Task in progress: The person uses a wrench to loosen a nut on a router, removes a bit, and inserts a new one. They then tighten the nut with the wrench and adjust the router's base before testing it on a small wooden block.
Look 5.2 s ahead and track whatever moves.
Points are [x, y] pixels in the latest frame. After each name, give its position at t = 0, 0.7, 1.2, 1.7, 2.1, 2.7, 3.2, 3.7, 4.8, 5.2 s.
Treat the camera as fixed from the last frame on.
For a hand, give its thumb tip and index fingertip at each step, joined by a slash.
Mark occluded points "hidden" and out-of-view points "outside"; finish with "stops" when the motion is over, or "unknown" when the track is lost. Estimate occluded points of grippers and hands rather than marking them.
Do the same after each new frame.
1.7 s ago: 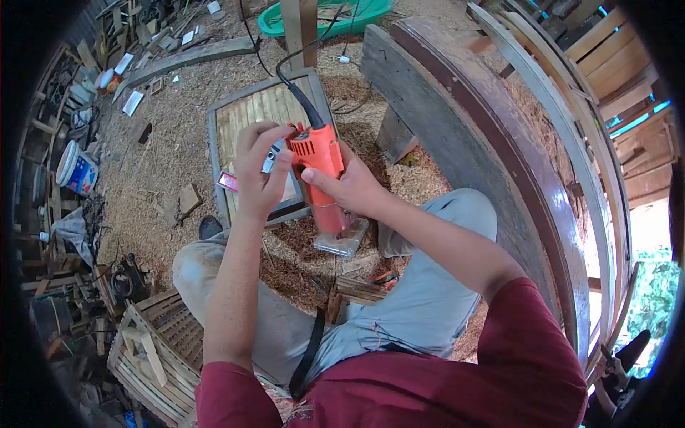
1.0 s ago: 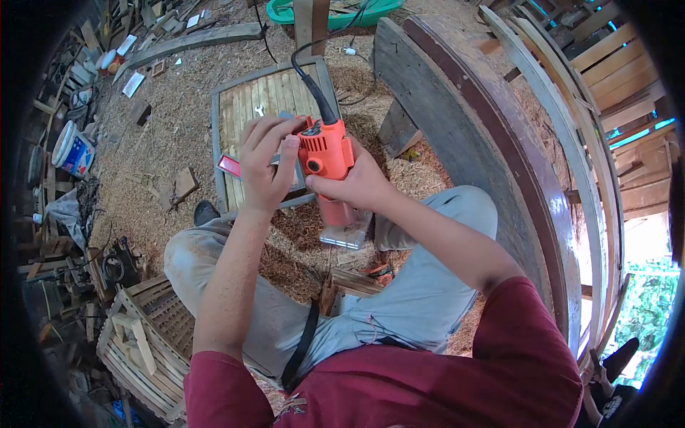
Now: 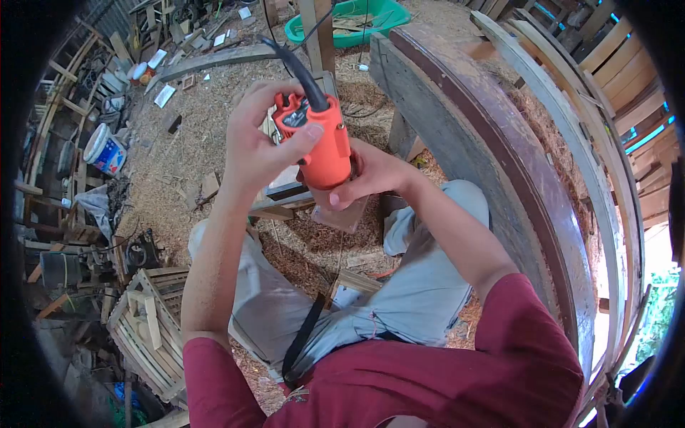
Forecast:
orange trim router with clear base: [324, 158] [360, 121] [375, 101] [373, 104] [377, 102] [364, 107] [358, 112] [324, 118] [296, 133] [291, 141]
small dark wooden block with pale center: [284, 182] [288, 174] [273, 165] [279, 160] [311, 176] [319, 172] [307, 172] [302, 173] [298, 178] [304, 184]
left hand: [318, 133]/[303, 97] [286, 185]/[265, 149] [287, 184]/[266, 140] [287, 179]/[268, 131] [306, 203]/[289, 168] [308, 196]/[312, 177] [302, 195]/[280, 156] [296, 194]/[274, 158] [302, 192]/[285, 156] [305, 193]/[290, 159]
right hand: [330, 203]/[307, 163] [337, 146]/[340, 119] [351, 114]/[357, 96] [348, 122]/[355, 102] [351, 117]/[357, 100] [341, 120]/[346, 105] [332, 127]/[341, 106] [301, 140]/[308, 115] [279, 156]/[285, 130] [277, 162]/[282, 140]

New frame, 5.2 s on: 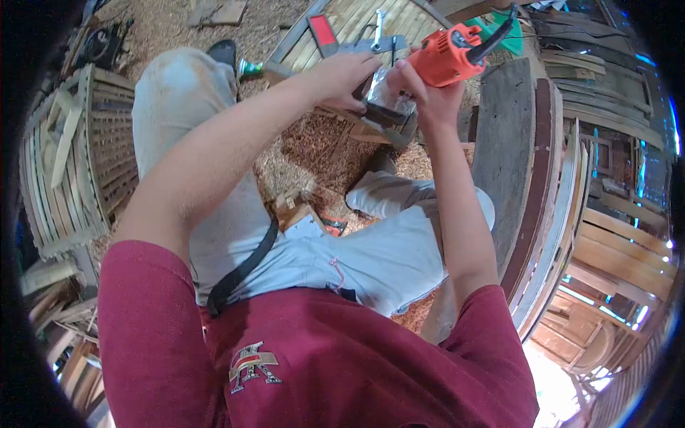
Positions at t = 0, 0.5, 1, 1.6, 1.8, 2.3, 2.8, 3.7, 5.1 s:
orange trim router with clear base: [433, 64] [429, 69] [421, 72] [423, 71] [423, 70] [421, 73] [422, 75] [416, 70] [418, 69]
right hand: [398, 64]/[420, 51] [394, 69]/[414, 56] [391, 71]/[410, 55] [390, 71]/[413, 54] [389, 72]/[412, 52] [389, 72]/[410, 59] [389, 74]/[410, 61] [385, 69]/[399, 61] [388, 69]/[406, 58]

